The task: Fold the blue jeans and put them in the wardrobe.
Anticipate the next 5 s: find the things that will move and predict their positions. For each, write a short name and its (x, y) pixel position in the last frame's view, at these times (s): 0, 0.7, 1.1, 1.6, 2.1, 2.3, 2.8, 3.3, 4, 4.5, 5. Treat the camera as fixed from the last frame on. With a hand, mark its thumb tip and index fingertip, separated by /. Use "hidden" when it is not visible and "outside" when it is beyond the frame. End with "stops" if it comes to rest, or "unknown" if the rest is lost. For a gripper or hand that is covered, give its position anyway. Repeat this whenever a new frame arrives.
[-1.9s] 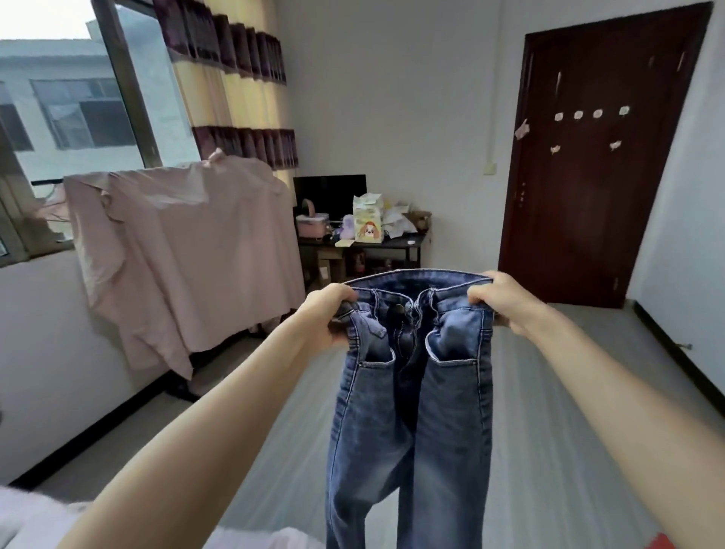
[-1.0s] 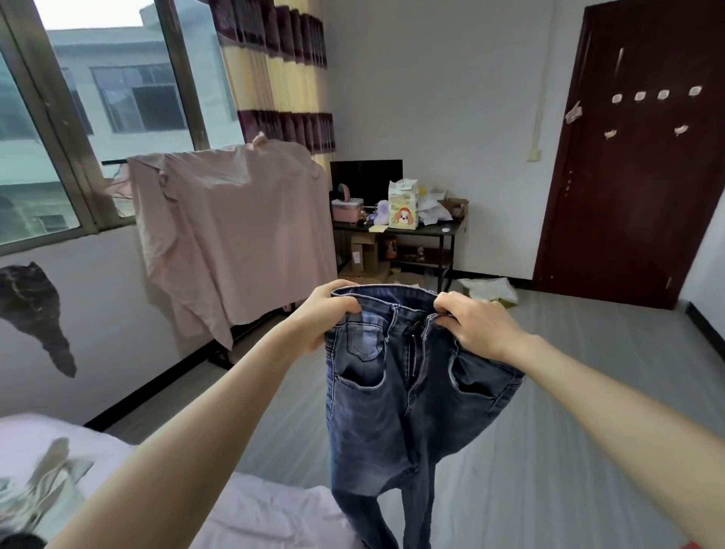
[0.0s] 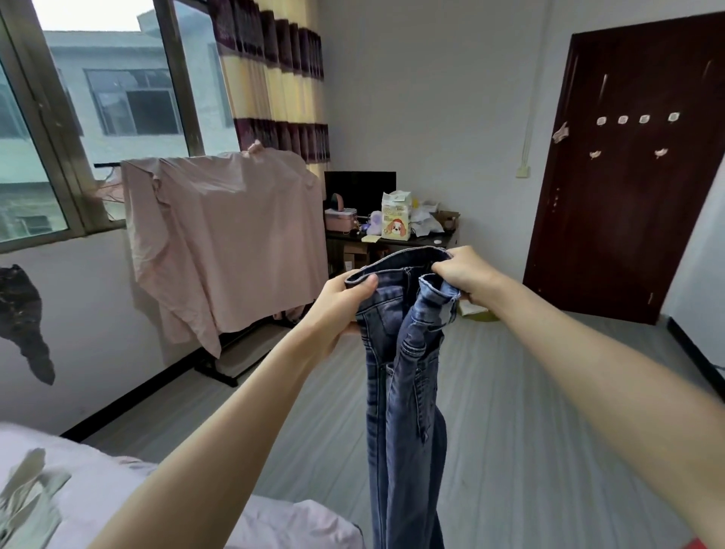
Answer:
blue jeans: (404, 391) (376, 378) (392, 342) (282, 328) outside outside outside outside outside outside outside
left hand: (377, 276)/(388, 273) (365, 285)/(362, 276) (380, 239)/(377, 241) (123, 220)/(132, 212) outside outside outside unknown
right hand: (436, 271)/(439, 268) (411, 283)/(411, 267) (375, 360)/(415, 322) (318, 341)/(318, 340) (134, 525)/(122, 503) outside outside outside outside (260, 505)/(268, 488) (273, 486)/(271, 481)

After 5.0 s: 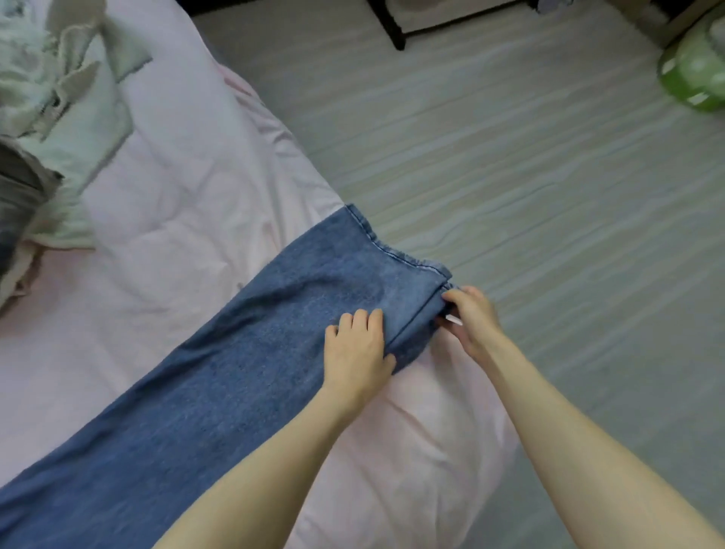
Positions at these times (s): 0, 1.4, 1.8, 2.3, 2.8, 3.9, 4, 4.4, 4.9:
blue jeans: (244, 379) (260, 406) (262, 433) (273, 427) (242, 461) (171, 440) (136, 481) outside outside
left hand: (391, 345)/(378, 307) (229, 378)/(242, 380) (315, 389)/(334, 390) (311, 326)/(311, 315) (302, 390)/(328, 390) (169, 360)/(180, 369) (129, 400)/(146, 406) outside (86, 484)/(85, 452)
right hand: (440, 298)/(445, 294) (369, 413)/(348, 411) (441, 289)/(438, 282) (405, 261)/(411, 270) (447, 269)/(453, 258) (298, 378)/(301, 359) (290, 392)/(274, 358) outside/(277, 548) (295, 474)/(300, 452)

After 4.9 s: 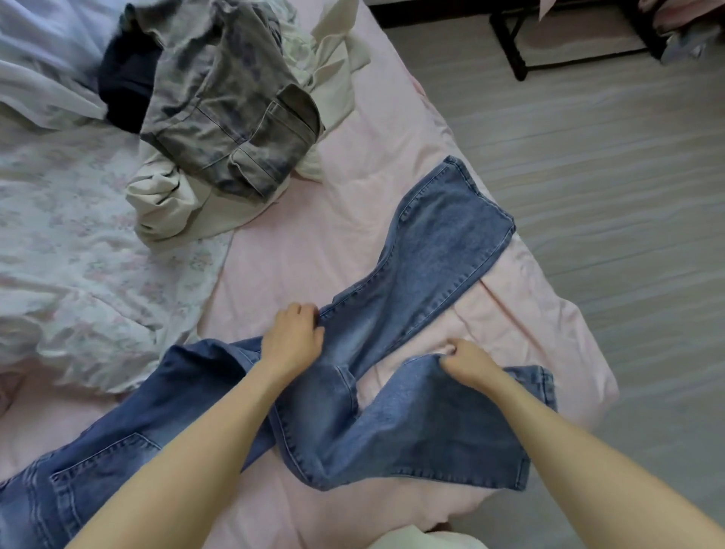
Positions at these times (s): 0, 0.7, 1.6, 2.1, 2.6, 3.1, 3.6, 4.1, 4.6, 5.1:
blue jeans: (312, 391) (319, 367) (372, 318) (378, 332) (340, 348) (382, 264) (452, 262) (444, 264) (427, 285) (343, 303)
left hand: (319, 324)/(312, 309) (299, 280)/(293, 293) (399, 228)/(399, 236) (431, 260)/(427, 234) (421, 412)/(418, 356) (462, 326)/(472, 251) (464, 199)/(464, 204) (468, 203)/(466, 173) (474, 215)/(468, 194) (355, 376)/(333, 347)
right hand: (449, 361)/(444, 353) (446, 334)/(439, 330) (506, 243)/(509, 233) (501, 295)/(508, 306) (510, 316)/(498, 307) (572, 175)/(573, 198) (530, 236)/(532, 241) (553, 254)/(557, 256) (481, 237)/(485, 219) (422, 350)/(391, 324)

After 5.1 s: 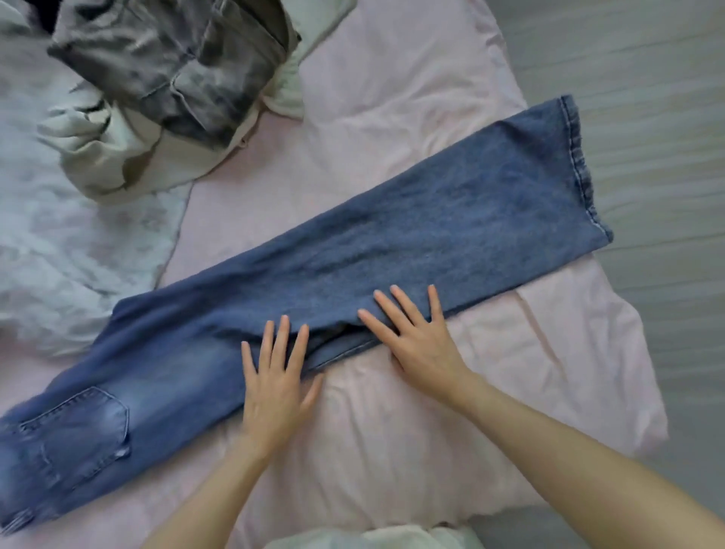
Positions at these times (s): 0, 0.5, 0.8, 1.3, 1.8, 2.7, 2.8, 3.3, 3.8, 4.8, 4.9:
blue jeans: (317, 283) (274, 309) (269, 319) (249, 321) (255, 332) (155, 379) (123, 392) (185, 348) (255, 326) (281, 299) (327, 279)
left hand: (320, 374)/(302, 334) (263, 379)/(263, 357) (261, 397)/(253, 383) (239, 368)/(240, 342) (172, 417)/(166, 385) (48, 459)/outside (25, 466)/outside (116, 415)/(132, 382) (189, 384)/(165, 345) (185, 325)/(177, 277) (250, 322)/(253, 267)
right hand: (408, 352)/(372, 316) (403, 309)/(373, 281) (402, 313)/(379, 287) (265, 356)/(260, 324) (361, 311)/(383, 277) (92, 457)/(97, 423) (58, 443)/(57, 435) (165, 354)/(171, 342) (214, 363)/(194, 322) (257, 374)/(240, 339) (316, 351)/(309, 327)

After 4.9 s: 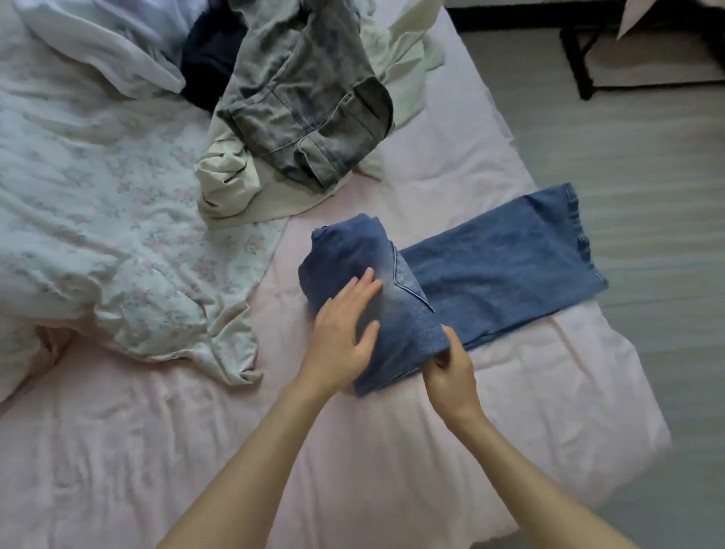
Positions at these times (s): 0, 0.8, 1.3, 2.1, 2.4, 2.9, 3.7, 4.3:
blue jeans: (436, 289) (459, 282) (457, 283) (443, 320) (487, 279) (496, 261) (489, 265) (473, 265)
left hand: (375, 320)/(380, 278) (358, 311)/(319, 296) (356, 298)/(348, 287) (349, 338)/(328, 316) (436, 257)/(409, 216) (509, 194)/(479, 182) (477, 253)/(481, 210) (457, 267)/(449, 214)
right hand: (417, 349)/(414, 329) (428, 367)/(418, 329) (357, 410)/(374, 350) (414, 444)/(409, 385) (515, 338)/(502, 303) (568, 244)/(574, 216) (487, 285)/(523, 268) (492, 276)/(523, 242)

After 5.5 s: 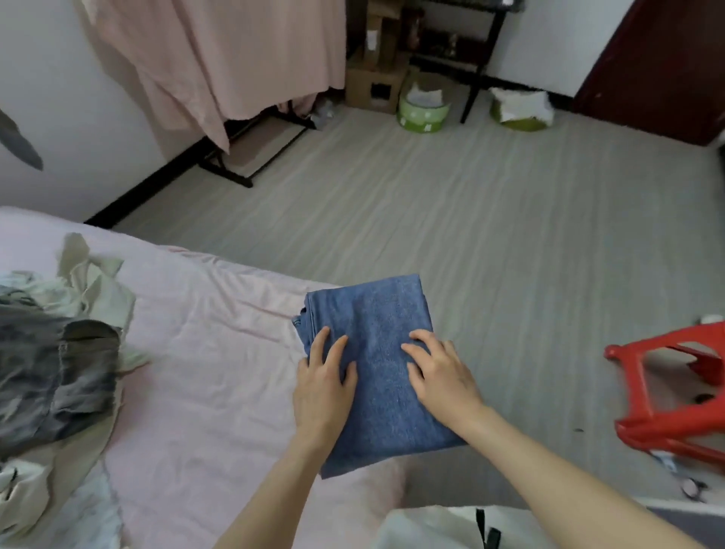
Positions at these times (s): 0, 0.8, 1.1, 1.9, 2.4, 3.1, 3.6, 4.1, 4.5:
blue jeans: (377, 371) outside hidden hidden hidden hidden hidden hidden hidden
left hand: (352, 359)/(344, 332) outside outside unknown
right hand: (408, 361)/(402, 342) outside unknown

